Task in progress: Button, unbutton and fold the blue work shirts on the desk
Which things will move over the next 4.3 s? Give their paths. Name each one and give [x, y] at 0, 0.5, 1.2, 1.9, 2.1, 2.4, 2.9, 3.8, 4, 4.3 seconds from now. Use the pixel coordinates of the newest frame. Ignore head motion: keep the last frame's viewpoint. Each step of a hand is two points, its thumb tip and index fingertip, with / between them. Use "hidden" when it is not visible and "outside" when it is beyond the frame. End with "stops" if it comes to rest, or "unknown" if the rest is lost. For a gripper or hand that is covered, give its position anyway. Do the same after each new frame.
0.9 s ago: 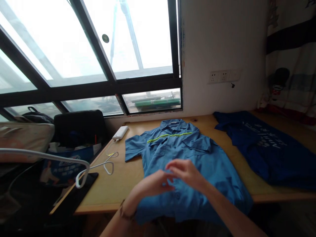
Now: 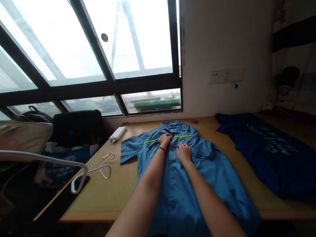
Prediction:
left hand: [173, 136]/[171, 137] [172, 140]/[171, 140] [171, 141]/[168, 143] [169, 140]/[167, 142] [169, 141]/[167, 142] [168, 140]/[166, 142] [167, 139]/[171, 141] [175, 145]/[174, 145] [174, 145]/[174, 144] [168, 140]/[167, 139]
right hand: [178, 149]/[177, 145] [174, 141]/[172, 140] [172, 142]/[173, 143] [172, 143]/[170, 141] [172, 143]/[169, 141] [170, 143]/[169, 143] [173, 142]/[173, 141] [174, 142]/[174, 144] [175, 140]/[176, 143] [181, 137]/[182, 139]

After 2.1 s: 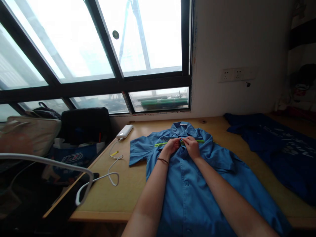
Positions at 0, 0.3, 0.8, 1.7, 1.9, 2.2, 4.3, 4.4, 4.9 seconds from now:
left hand: [180, 139]/[178, 140] [179, 138]/[177, 140] [179, 136]/[182, 139] [186, 143]/[185, 143] [186, 143]/[185, 142] [178, 138]/[177, 137] unknown
right hand: [184, 140]/[181, 139] [182, 141]/[180, 141] [185, 140]/[184, 139] [186, 139]/[186, 142] [187, 138]/[187, 141] [193, 135]/[193, 138] [183, 148]/[181, 148] stops

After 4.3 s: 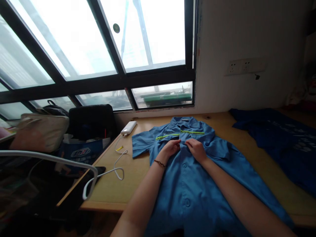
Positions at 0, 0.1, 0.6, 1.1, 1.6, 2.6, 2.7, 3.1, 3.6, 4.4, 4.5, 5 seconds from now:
right hand: [187, 143]/[185, 144] [186, 144]/[184, 144] [186, 143]/[185, 142] [186, 143]/[187, 144] [193, 138]/[193, 140] [189, 149]/[190, 140] [192, 147]/[191, 140] [185, 152]/[185, 153] [186, 151]/[184, 150] [186, 150]/[185, 152] [186, 150]/[185, 152] [187, 153]/[178, 148]

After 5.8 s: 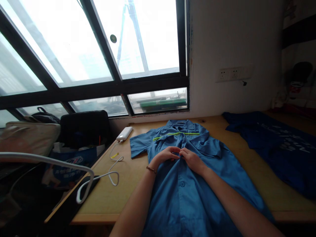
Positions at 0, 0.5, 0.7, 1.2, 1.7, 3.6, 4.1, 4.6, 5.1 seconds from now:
light blue short-sleeved work shirt: [189, 170] [189, 170] [189, 169] [189, 166] [189, 162] [188, 164] stops
left hand: [179, 158]/[183, 152] [176, 154]/[177, 152] [170, 152]/[172, 151] [171, 144]/[173, 143] [182, 147]/[182, 148] unknown
right hand: [184, 156]/[179, 157] [190, 150]/[187, 150] [192, 149]/[190, 148] [182, 157]/[179, 156] [187, 152]/[186, 146] [182, 154]/[182, 157] [183, 155]/[178, 150] [184, 157]/[179, 156] [190, 149]/[187, 150]

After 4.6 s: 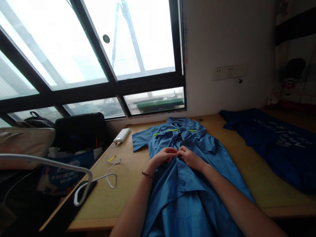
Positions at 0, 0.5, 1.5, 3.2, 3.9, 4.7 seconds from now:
left hand: [177, 155]/[179, 153] [173, 152]/[174, 152] [162, 140]/[163, 137] [179, 151]/[178, 153] [178, 150]/[178, 150] [174, 148]/[173, 143]
right hand: [181, 157]/[176, 157] [188, 149]/[185, 150] [178, 161]/[175, 153] [180, 155]/[180, 156] [182, 154]/[178, 156] [200, 141]/[198, 139]

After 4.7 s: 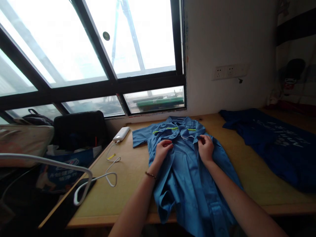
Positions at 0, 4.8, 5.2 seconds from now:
light blue short-sleeved work shirt: [187, 163] [132, 133] [132, 133]
dark blue work jacket with reflective stripes: [276, 144] [220, 201] [211, 187]
left hand: [173, 146]/[173, 142] [137, 156]/[146, 156] [182, 151]/[181, 139]
right hand: [199, 140]/[197, 138] [257, 137]/[252, 138] [204, 137]/[203, 131]

